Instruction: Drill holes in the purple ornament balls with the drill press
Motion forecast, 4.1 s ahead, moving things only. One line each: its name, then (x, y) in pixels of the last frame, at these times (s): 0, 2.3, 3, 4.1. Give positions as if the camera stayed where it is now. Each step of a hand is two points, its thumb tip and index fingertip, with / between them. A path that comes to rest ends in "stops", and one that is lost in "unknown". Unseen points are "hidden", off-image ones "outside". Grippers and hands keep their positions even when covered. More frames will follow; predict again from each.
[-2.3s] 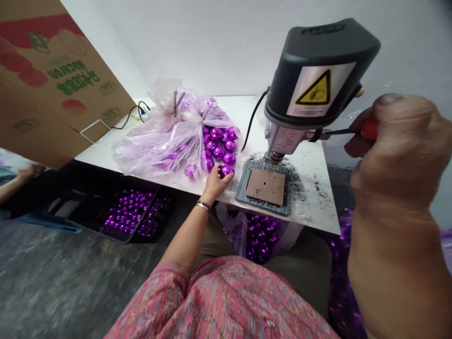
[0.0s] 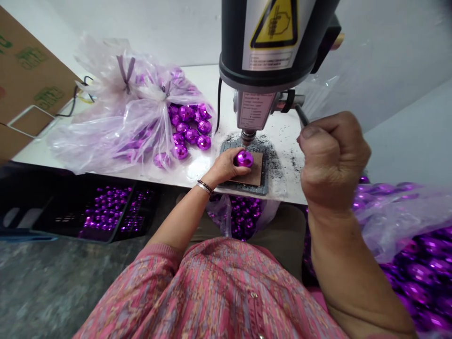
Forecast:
drill press feed lever with red knob: (308, 130) (349, 74) hidden (341, 93)
shiny purple ornament ball: (244, 159) (245, 159) (221, 184) hidden
left hand: (248, 171)/(247, 152) (248, 169)/(246, 153) (226, 193)/(220, 173) (202, 138)/(203, 143)
right hand: (308, 127)/(299, 144) (385, 0)/(346, 63) unknown

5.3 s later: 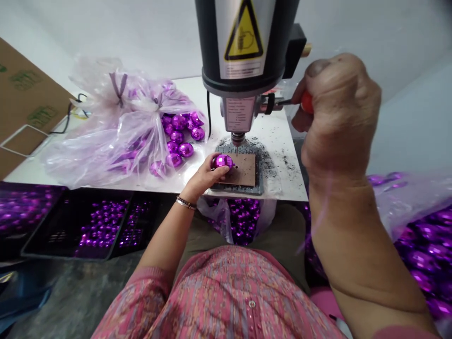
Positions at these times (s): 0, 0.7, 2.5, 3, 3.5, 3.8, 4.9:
drill press feed lever with red knob: (306, 101) (307, 101) hidden hidden (322, 88) (316, 86) (311, 94)
shiny purple ornament ball: (224, 163) (237, 161) (240, 164) hidden hidden hidden hidden
shiny purple ornament ball: (186, 150) (186, 150) (186, 150) (186, 150) (193, 151) (205, 155) (237, 163)
left hand: (229, 167)/(224, 155) (238, 171)/(238, 151) (246, 175)/(239, 165) (199, 156)/(202, 147) (198, 155)/(193, 147) (205, 155)/(201, 147) (238, 172)/(237, 154)
right hand: (310, 59)/(304, 95) (311, 59)/(314, 94) unknown

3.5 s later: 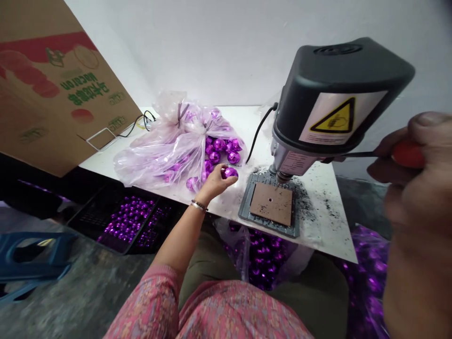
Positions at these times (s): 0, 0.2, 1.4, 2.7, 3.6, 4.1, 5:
drill press feed lever with red knob: (408, 154) (407, 157) (399, 163) (358, 190) (408, 147) (407, 153) (400, 168)
shiny purple ornament ball: (230, 173) (243, 180) (272, 194) (274, 194) (272, 200) hidden hidden
shiny purple ornament ball: (209, 177) (209, 177) (209, 177) (209, 177) (209, 177) (209, 177) (248, 189)
left hand: (233, 177)/(229, 168) (242, 180)/(239, 171) (273, 203)/(273, 185) (276, 203)/(275, 189) (273, 211)/(273, 191) (246, 199)/(250, 188) (244, 183)/(245, 178)
right hand: (416, 121)/(376, 139) (417, 116)/(385, 151) (411, 120)/(410, 160) (357, 190)/(340, 201) (433, 96)/(404, 141) (427, 113)/(392, 149) (425, 129)/(383, 153)

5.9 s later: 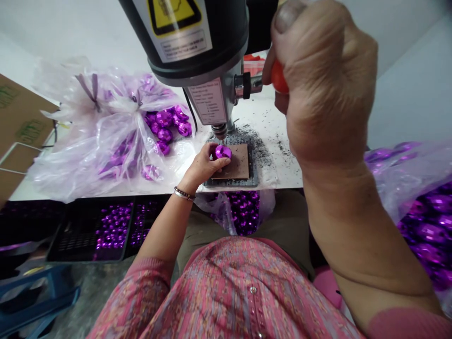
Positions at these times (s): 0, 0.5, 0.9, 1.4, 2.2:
drill press feed lever with red knob: (278, 77) (274, 100) (263, 107) (265, 115) (262, 115)
left hand: (228, 159)/(220, 146) (237, 164)/(231, 150) stops

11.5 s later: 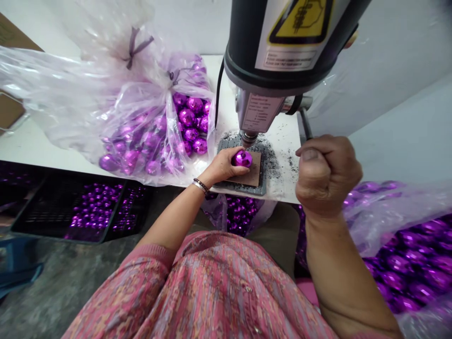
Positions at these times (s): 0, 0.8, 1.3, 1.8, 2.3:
drill press feed lever with red knob: (311, 143) (348, 117) (372, 69) (368, 87) (366, 98)
shiny purple ornament ball: (243, 159) (242, 160) (245, 194) hidden hidden
shiny purple ornament ball: (200, 146) (200, 146) (200, 146) (201, 145) (199, 156)
left hand: (246, 170)/(246, 156) (246, 171)/(246, 155) (245, 210)/(251, 179) (200, 153)/(199, 135) (207, 164)/(196, 146)
right hand: (305, 151)/(293, 157) (385, 85)/(332, 127) (411, 20)/(393, 40) (397, 28)/(372, 72) (388, 46)/(357, 87)

